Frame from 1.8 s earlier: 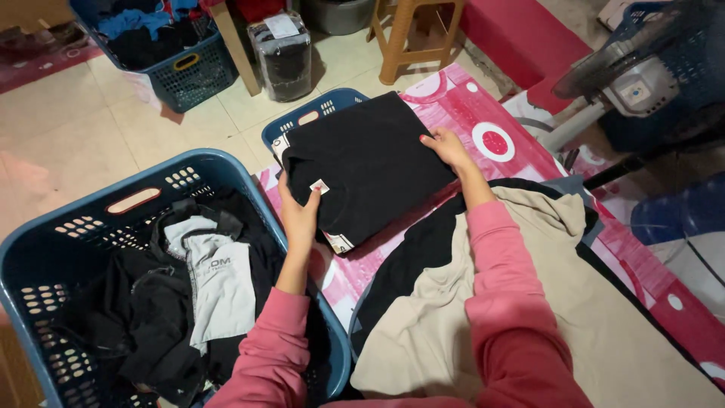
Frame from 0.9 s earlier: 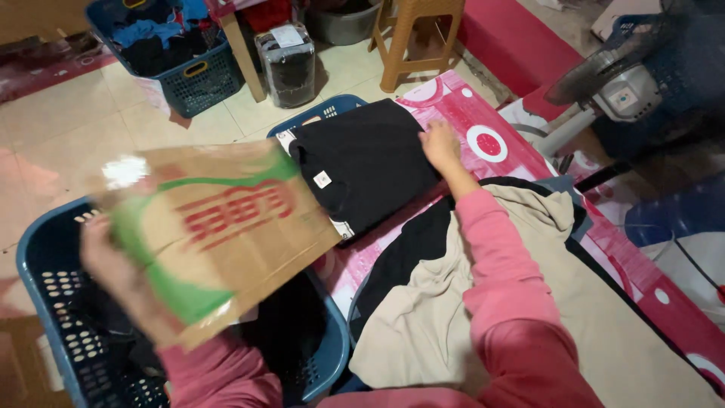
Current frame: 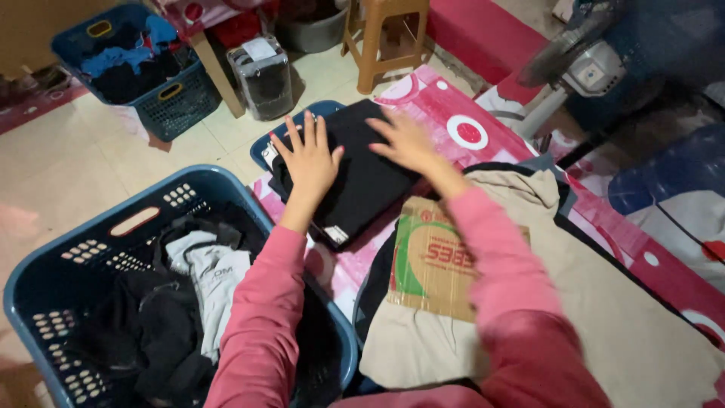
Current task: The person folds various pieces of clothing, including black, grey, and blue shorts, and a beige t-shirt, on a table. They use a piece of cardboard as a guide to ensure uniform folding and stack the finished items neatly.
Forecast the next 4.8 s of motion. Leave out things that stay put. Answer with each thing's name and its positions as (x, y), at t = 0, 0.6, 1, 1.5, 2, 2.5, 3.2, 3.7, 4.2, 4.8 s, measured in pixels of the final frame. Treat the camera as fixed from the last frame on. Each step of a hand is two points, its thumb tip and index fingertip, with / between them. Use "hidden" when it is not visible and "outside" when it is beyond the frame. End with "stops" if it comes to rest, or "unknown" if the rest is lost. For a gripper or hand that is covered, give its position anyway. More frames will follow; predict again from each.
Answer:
left hand: (339, 146)/(315, 116) (294, 144)/(275, 149) (288, 149)/(275, 147) (278, 179)/(256, 173) (298, 192)/(277, 160) (308, 199)/(278, 156) (304, 201)/(275, 159) (275, 188)/(250, 175) (302, 138)/(282, 128) (374, 98)/(360, 112)
right hand: (371, 148)/(369, 119) (374, 108)/(382, 104) (393, 113)/(397, 118) (411, 139)/(413, 144) (389, 124)/(389, 132) (397, 128)/(391, 124) (382, 109)/(387, 109) (378, 114)/(378, 95) (373, 137)/(377, 115) (420, 154)/(430, 153)

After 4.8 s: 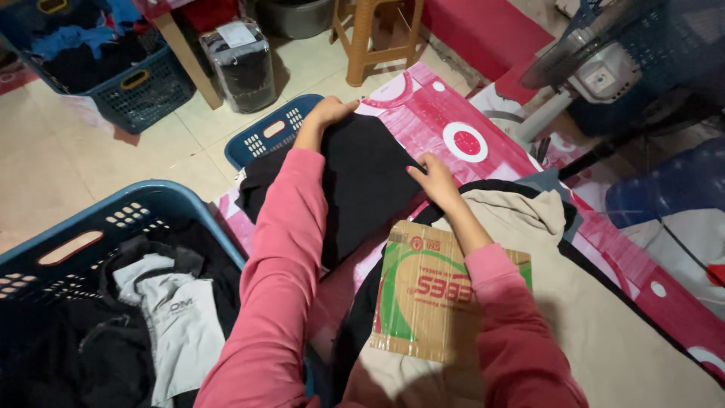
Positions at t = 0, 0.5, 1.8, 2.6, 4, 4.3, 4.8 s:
folded black T-shirt: (346, 181) (351, 170) (334, 207) (319, 221) (334, 235) stops
stack of folded dark clothes: (350, 210) (350, 210) (337, 221) (329, 233) (332, 260) stops
printed cardboard sheet: (450, 295) (450, 295) (450, 295) (450, 295) (459, 316) (530, 317) outside
left hand: (359, 102)/(344, 116) (355, 110)/(361, 84) (280, 189)/(270, 172) (325, 271)/(287, 250) (414, 307)/(411, 284) (440, 381)/(449, 359) (436, 407)/(441, 387)
right hand: (408, 169)/(419, 167) (410, 165)/(418, 162) (327, 287)/(319, 247) (424, 203)/(402, 186) (499, 333)/(495, 334) (560, 332)/(552, 325) outside

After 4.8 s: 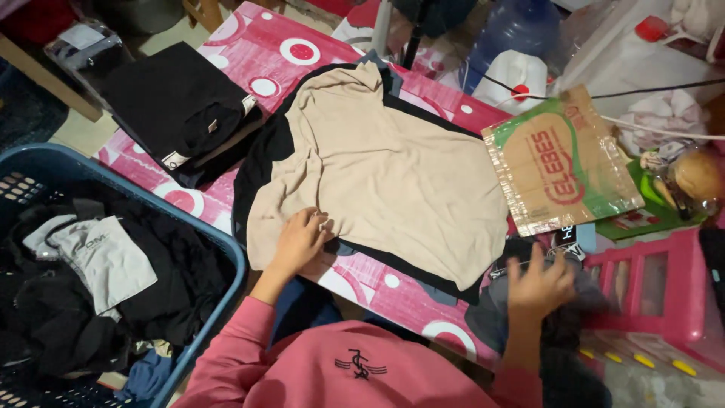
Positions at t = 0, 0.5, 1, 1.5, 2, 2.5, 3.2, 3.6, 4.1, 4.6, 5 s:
black boxer shorts with white waistband: (555, 266) (543, 268) (438, 140) (409, 191) (390, 209) (402, 198) (498, 189) (417, 201) (357, 152) (373, 171) (361, 147)
purplish-grey briefs: (555, 300) (563, 298) (458, 179) (419, 229) (479, 287) stops
bunch of dark grey and blue underwear: (555, 346) (546, 336) (376, 190) (414, 298) stops
left hand: (325, 233)/(324, 218) (334, 232)/(337, 222) (333, 230)/(336, 217) (407, 184)/(407, 154) (436, 164)/(424, 166) (315, 179)/(326, 171) (352, 170)/(360, 136) (402, 199)/(394, 196) (276, 117)/(266, 102) (290, 110)/(271, 90) (277, 90)/(269, 82)
right hand: (519, 255)/(544, 238) (549, 290)/(559, 280) (479, 180)/(487, 164) (455, 167)/(453, 153) (444, 172)/(446, 144) (476, 116)/(473, 115) (543, 75)/(531, 82) (474, 113)/(466, 113) (482, 127)/(474, 127) (475, 95)/(474, 93) (461, 103)/(466, 95)

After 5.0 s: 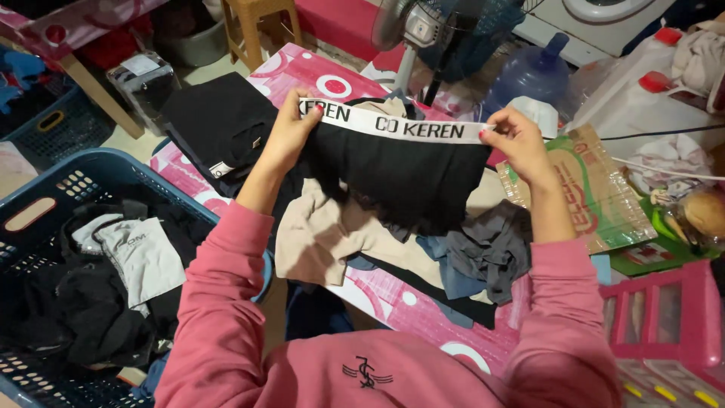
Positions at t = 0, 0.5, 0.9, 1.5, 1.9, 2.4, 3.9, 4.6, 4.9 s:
black boxer shorts with white waistband: (391, 164) (399, 180) (381, 235) (385, 223) (372, 219) (389, 216) (349, 210) (353, 212) (324, 215)
left hand: (323, 111)/(316, 104) (308, 142)/(309, 137) (398, 162)/(386, 150) (381, 163)/(379, 158) (375, 167)/(370, 163) (393, 189)/(391, 176) (301, 263)/(304, 247) (303, 249)/(307, 240) (251, 197)/(253, 183)
right hand: (483, 134)/(488, 127) (510, 151)/(518, 144) (421, 172)/(431, 161) (412, 227)/(404, 222) (399, 268)/(396, 258) (409, 176)/(407, 172) (342, 237)/(341, 230) (389, 243)/(383, 228) (382, 212)/(379, 198)

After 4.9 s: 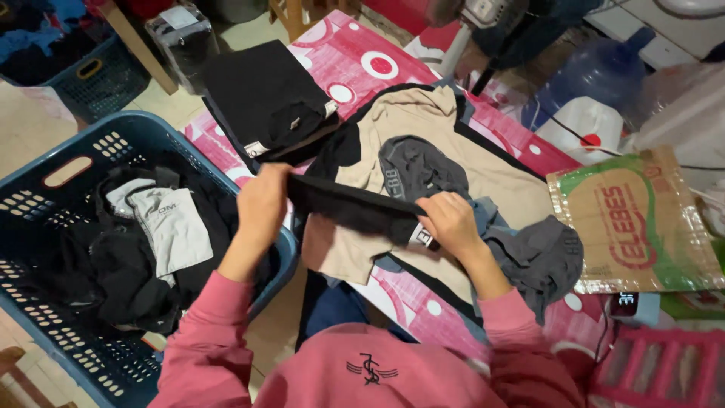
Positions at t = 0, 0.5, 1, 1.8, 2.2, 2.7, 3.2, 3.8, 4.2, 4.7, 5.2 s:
black boxer shorts with white waistband: (362, 213) (200, 101) (281, 96) (291, 105) (283, 103) (284, 101) (272, 100) (272, 101) (271, 92) (263, 86) (277, 113)
left hand: (288, 186)/(292, 171) outside (262, 46)/(261, 40) (276, 64)/(278, 54) (268, 67)/(254, 57) (272, 60)/(268, 58) (235, 78)/(227, 73) (293, 91)/(282, 67) (282, 93)/(268, 74) (285, 148)/(291, 128) (268, 101)/(260, 83)
right hand: (423, 216)/(422, 202) (270, 139)/(267, 122) (318, 119)/(316, 118) (327, 117)/(331, 114) (330, 118)/(332, 115) (329, 116)/(329, 109) (330, 117)/(332, 113) (328, 117)/(329, 112) (326, 120)/(327, 114) (293, 75)/(301, 83) (281, 68)/(286, 56)

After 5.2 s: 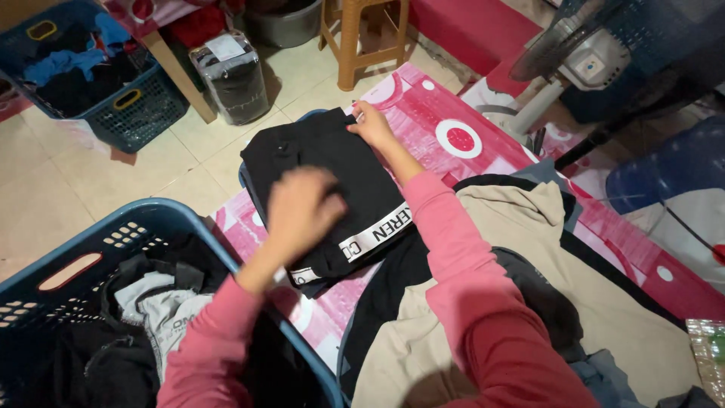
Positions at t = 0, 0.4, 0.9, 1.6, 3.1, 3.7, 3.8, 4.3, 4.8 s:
purplish-grey briefs: (680, 399) (680, 399) (680, 399) (680, 399) (465, 372) (468, 402) (446, 397) (462, 356) (469, 369)
left hand: (339, 205)/(332, 183) (290, 125)/(278, 123) (271, 125)/(253, 118) (395, 281)/(403, 242) outside outside outside outside (403, 332)/(404, 322)
right hand: (348, 129)/(356, 117) (346, 122)/(351, 110) (386, 161)/(387, 175) (541, 311)/(551, 291) outside outside outside outside outside

